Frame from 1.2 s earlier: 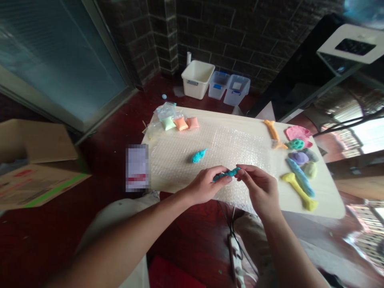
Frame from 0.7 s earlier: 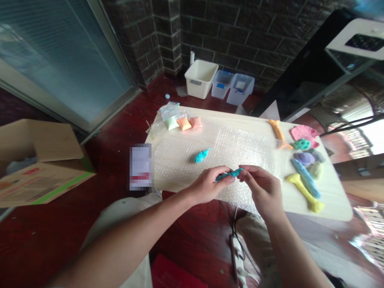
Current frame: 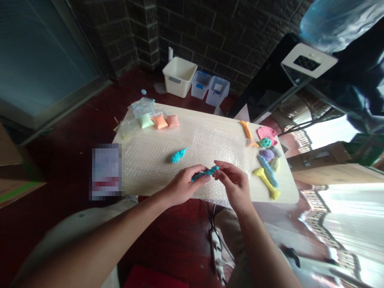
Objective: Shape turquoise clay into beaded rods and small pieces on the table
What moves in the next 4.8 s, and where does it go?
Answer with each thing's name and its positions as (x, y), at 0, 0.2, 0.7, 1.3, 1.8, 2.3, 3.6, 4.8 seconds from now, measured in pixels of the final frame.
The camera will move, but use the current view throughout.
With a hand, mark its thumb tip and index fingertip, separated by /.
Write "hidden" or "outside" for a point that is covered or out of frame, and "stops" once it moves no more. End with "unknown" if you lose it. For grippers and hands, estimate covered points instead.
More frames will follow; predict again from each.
turquoise beaded clay rod: (206, 173) (206, 174) (212, 171) (213, 171) (214, 171) (214, 169) (220, 167) (221, 170)
left hand: (212, 176)/(208, 182) (212, 176)/(208, 182) (213, 179)/(213, 177) (212, 174)/(213, 177) (212, 175)/(216, 180) (212, 175)/(215, 179) (211, 176)/(213, 175) (218, 183)/(216, 182)
right hand: (216, 171)/(215, 164) (215, 171)/(214, 166) (216, 170)/(216, 160) (216, 171)/(215, 161) (216, 171)/(218, 162) (216, 171)/(217, 162) (216, 176)/(219, 161) (221, 169)/(226, 153)

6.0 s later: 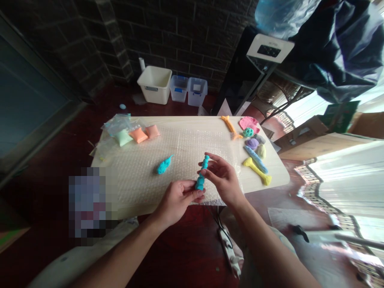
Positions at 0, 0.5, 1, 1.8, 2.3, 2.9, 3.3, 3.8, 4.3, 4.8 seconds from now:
turquoise beaded clay rod: (203, 173) (201, 175) (202, 178) (192, 171) (185, 163) (190, 159) (193, 161) (197, 163) (194, 160) (191, 160)
left hand: (208, 191)/(207, 190) (201, 184)/(203, 184) (203, 187)/(205, 189) (197, 179)/(199, 179) (191, 173)/(192, 171) (194, 178)/(192, 169) (194, 177)/(194, 174) stops
right hand: (202, 172)/(205, 154) (203, 171)/(204, 155) (206, 164)/(204, 160) (198, 171)/(195, 162) (192, 181)/(192, 174) (195, 178)/(195, 171) (195, 179)/(194, 174) (194, 181)/(195, 175) (194, 178)/(194, 173) (194, 177)/(192, 175)

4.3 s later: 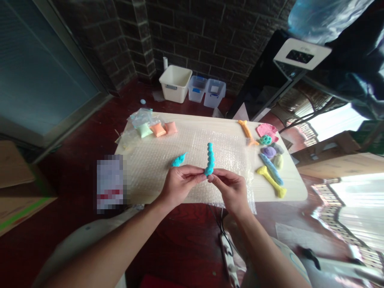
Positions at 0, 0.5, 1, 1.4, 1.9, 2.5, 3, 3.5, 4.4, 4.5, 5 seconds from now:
turquoise beaded clay rod: (211, 160) (207, 159) (205, 160) (206, 166) (207, 167) (206, 167) (208, 166) stops
left hand: (209, 176)/(208, 173) (209, 177)/(209, 173) (209, 179)/(206, 172) (207, 176)/(204, 170) (208, 176)/(207, 170) (207, 174)/(204, 170) (209, 173)/(205, 169) (210, 174)/(203, 170) (211, 175)/(211, 164) (211, 174)/(212, 169) (210, 175)/(208, 174)

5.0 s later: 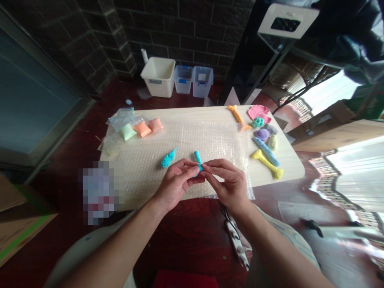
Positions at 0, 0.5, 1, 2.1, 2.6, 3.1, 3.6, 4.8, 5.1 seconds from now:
turquoise beaded clay rod: (199, 161) (196, 161) (198, 163) (199, 161) (198, 162) (196, 156) (200, 159) (201, 154) (201, 153)
left hand: (199, 169)/(197, 168) (196, 165)/(194, 163) (196, 164)/(195, 168) (200, 167)/(199, 167) (198, 165)/(197, 164) (187, 164)/(186, 158) (178, 162)/(180, 157) (199, 166)/(199, 162) (198, 166)/(199, 162)
right hand: (204, 174)/(200, 168) (203, 177)/(197, 163) (204, 173)/(199, 167) (203, 176)/(197, 164) (202, 174)/(203, 166) (197, 159)/(200, 149) (205, 156)/(193, 153) (198, 160)/(198, 163) (199, 158)/(199, 163)

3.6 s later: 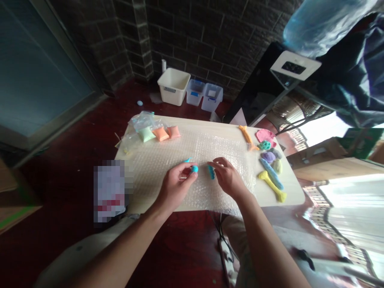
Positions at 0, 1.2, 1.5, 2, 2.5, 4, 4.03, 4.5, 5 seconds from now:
turquoise beaded clay rod: (212, 172) (220, 168) (221, 167) (224, 165) (221, 170) (221, 171) (221, 171) (217, 173) (217, 173)
left hand: (198, 173)/(198, 168) (217, 180)/(215, 175) (217, 180)/(216, 175) (217, 180)/(212, 175) (215, 176)/(213, 173) (215, 179)/(214, 173) (215, 178)/(214, 173) stops
right hand: (217, 170)/(206, 165) (219, 174)/(217, 176) (221, 173)/(217, 177) (223, 170)/(220, 174) (224, 171)/(219, 176) (216, 176)/(214, 176) (216, 176)/(215, 176) (218, 176)/(216, 171) (226, 170)/(224, 165)

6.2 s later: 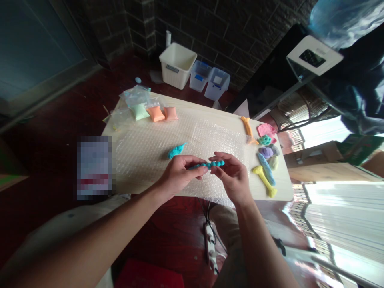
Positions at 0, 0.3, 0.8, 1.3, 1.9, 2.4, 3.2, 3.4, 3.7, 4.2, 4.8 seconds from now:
turquoise beaded clay rod: (209, 165) (216, 166) (217, 168) (219, 170) (218, 172) (216, 168) (215, 170) stops
left hand: (210, 168)/(209, 165) (213, 172)/(210, 167) (211, 172)/(209, 168) (212, 172)/(209, 169) (211, 171)/(208, 167) (211, 174)/(210, 164) (212, 172)/(208, 167) (213, 169)/(210, 164) (211, 172)/(208, 167) (213, 171)/(208, 164) (212, 179)/(208, 163)
right hand: (212, 168)/(215, 155) (214, 170)/(218, 156) (213, 174)/(215, 159) (213, 175)/(216, 159) (211, 177)/(214, 162) (215, 171)/(217, 161) (214, 175)/(215, 162) (216, 175)/(217, 161) (214, 176)/(215, 164) stops

